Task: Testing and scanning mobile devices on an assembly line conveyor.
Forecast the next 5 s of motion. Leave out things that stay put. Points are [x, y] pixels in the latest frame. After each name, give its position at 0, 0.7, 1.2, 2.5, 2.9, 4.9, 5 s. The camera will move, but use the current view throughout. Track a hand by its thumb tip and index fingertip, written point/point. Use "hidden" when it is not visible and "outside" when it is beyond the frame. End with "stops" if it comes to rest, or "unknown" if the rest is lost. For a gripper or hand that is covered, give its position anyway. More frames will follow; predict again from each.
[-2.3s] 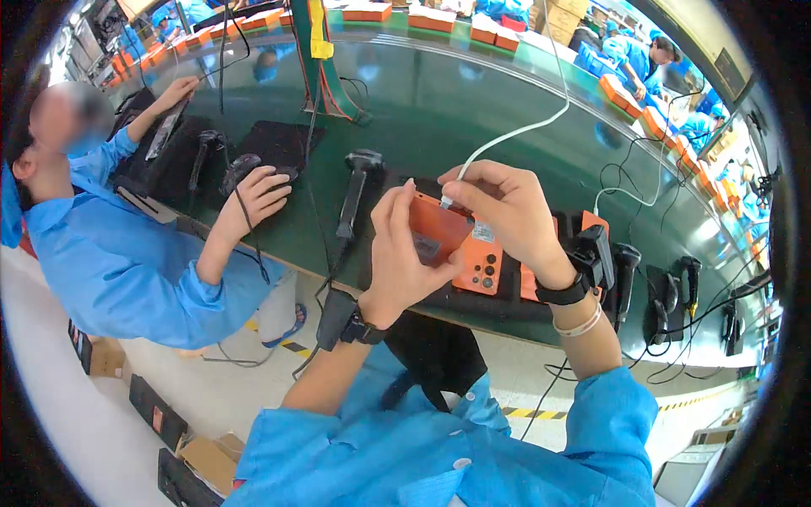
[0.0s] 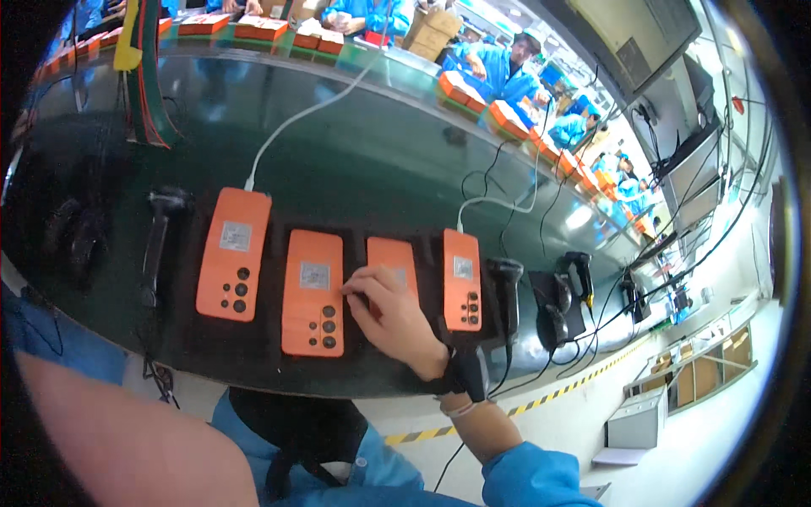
right hand: [355, 301]/[353, 289] [403, 262]/[398, 250] [355, 217]/[356, 212] [358, 215]/[359, 217] unknown

